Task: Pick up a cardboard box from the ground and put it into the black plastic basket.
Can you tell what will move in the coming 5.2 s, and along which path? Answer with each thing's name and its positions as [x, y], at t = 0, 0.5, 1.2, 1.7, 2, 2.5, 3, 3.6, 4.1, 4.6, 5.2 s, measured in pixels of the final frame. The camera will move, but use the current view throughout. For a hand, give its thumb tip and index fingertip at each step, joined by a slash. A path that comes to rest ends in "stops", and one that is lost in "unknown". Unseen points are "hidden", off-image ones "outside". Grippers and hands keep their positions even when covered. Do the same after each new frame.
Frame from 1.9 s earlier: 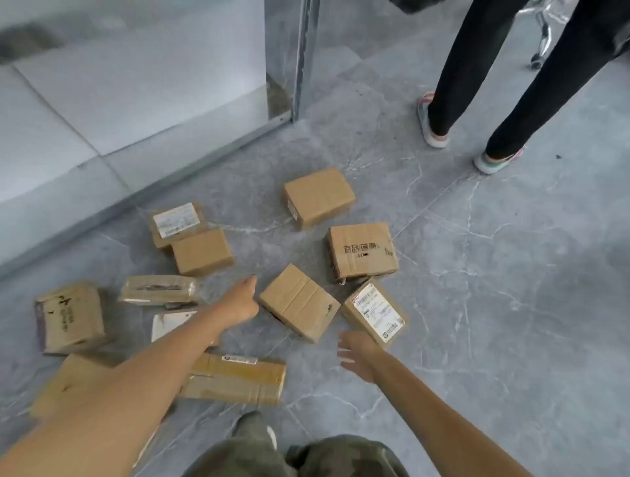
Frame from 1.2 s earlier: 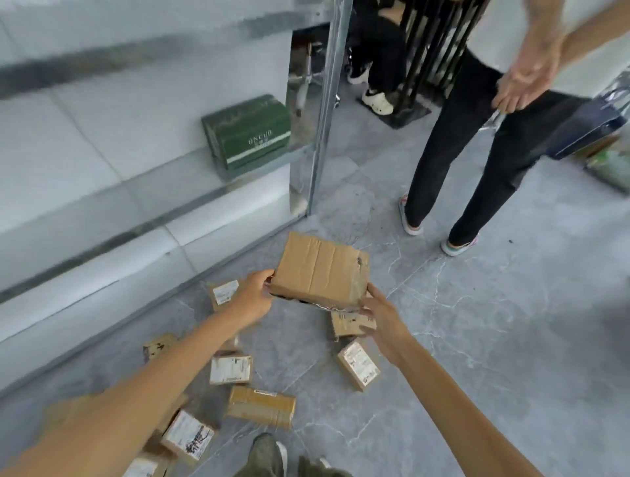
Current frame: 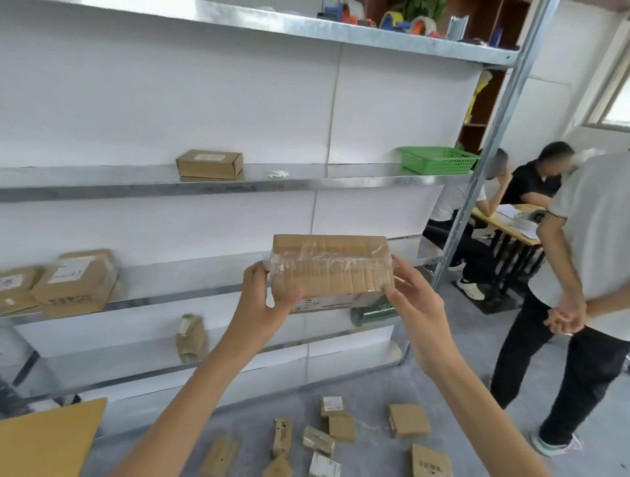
cardboard box with label marked 100291: [331, 270] [346, 335] [229, 440] hidden hidden hidden hidden hidden hidden hidden hidden
left hand: [305, 285]/[290, 268] [296, 324]/[274, 317] outside unknown
right hand: [386, 289]/[389, 257] [403, 306]/[403, 287] [320, 414]/[288, 413] unknown

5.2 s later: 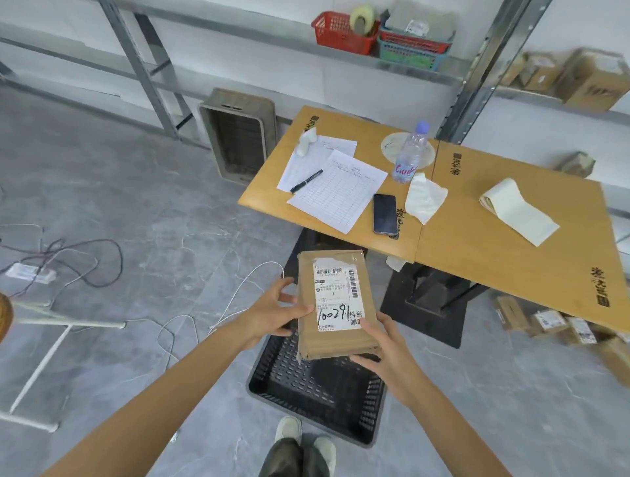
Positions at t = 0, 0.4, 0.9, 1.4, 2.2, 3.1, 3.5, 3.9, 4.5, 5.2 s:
cardboard box with label marked 100291: [336, 303] [310, 343] [288, 359] [300, 349] [290, 326] hidden hidden hidden hidden hidden
left hand: [314, 305]/[296, 276] [284, 325]/[277, 321] [259, 355]/[255, 357] [280, 363]/[289, 349] [298, 306]/[304, 301] outside outside outside outside outside
right hand: [358, 322]/[361, 308] [360, 350]/[363, 342] [306, 379]/[315, 376] [311, 359]/[320, 359] [323, 310]/[325, 308] unknown

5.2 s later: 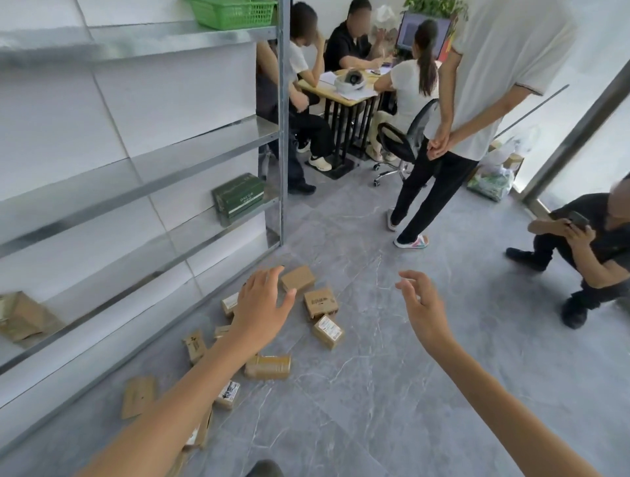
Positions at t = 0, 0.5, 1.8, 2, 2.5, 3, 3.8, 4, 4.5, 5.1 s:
printed cardboard box with torn label marked 50: [321, 302] [321, 302] [321, 294] [325, 260] [320, 117] [327, 117] [239, 222] [196, 285] [233, 429] hidden
left hand: [291, 287]/[281, 265] [294, 221]/[291, 212] [311, 301]/[310, 296] [313, 263]/[309, 259] [300, 131]/[289, 104] [321, 140]/[293, 76] [184, 254]/[140, 238] [148, 365]/[83, 326] outside unknown
right hand: [403, 280]/[397, 274] [362, 229]/[358, 228] [334, 300]/[335, 298] [340, 268]/[338, 263] [354, 123]/[348, 106] [375, 121]/[369, 98] [288, 222]/[288, 179] [277, 258]/[259, 230] [318, 415]/[278, 321] unknown

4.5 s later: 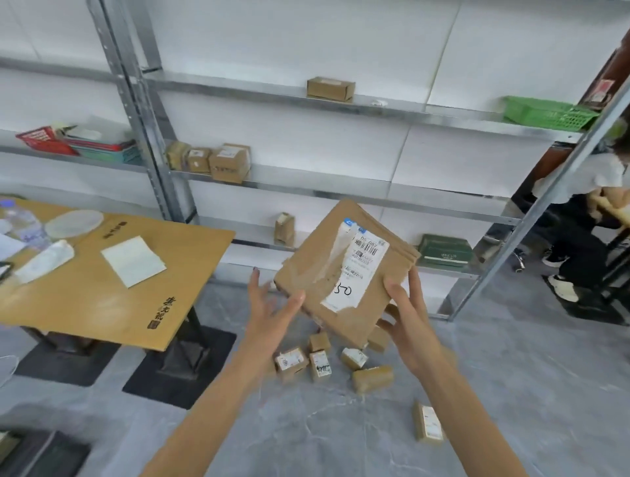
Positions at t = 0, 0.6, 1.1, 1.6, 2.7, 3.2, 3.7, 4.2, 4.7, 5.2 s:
printed cardboard box with torn label marked 50: [346, 272] [22, 370] outside outside outside outside outside outside outside outside
left hand: [304, 289]/[263, 261] outside outside outside outside outside outside outside outside outside
right hand: [383, 280]/[398, 255] [108, 320]/[129, 306] outside outside outside outside outside outside outside outside

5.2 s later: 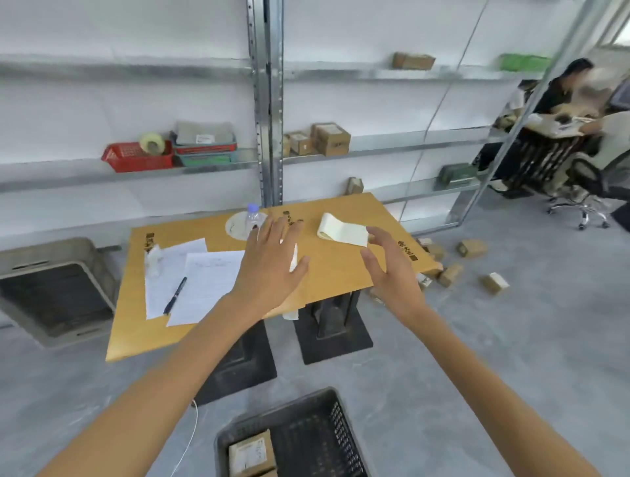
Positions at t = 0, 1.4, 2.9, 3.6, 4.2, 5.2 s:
cardboard box with label marked 786: [402, 286] [402, 286] [402, 286] [403, 286] [442, 191] [509, 123]
left hand: [306, 252]/[299, 220] [524, 203]/[510, 191] [436, 203]/[429, 204] [396, 286]/[394, 286] [439, 191]/[436, 189] [510, 119]/[496, 119]
right hand: [363, 249]/[367, 228] [623, 213]/[613, 210] [472, 210]/[470, 214] [413, 285]/[411, 282] [452, 190]/[449, 186] [521, 125]/[527, 110]

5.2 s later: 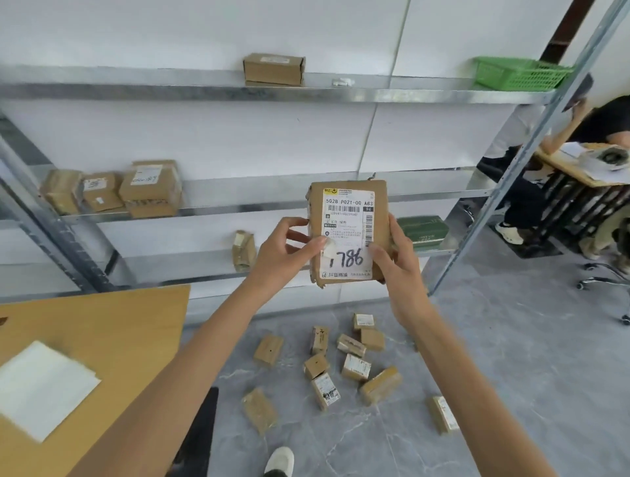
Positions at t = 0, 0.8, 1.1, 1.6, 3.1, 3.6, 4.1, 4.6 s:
cardboard box with label marked 786: [348, 232] outside outside hidden hidden hidden outside outside
left hand: [324, 234]/[311, 221] outside outside unknown
right hand: [370, 244]/[385, 210] outside/[218, 467] outside unknown

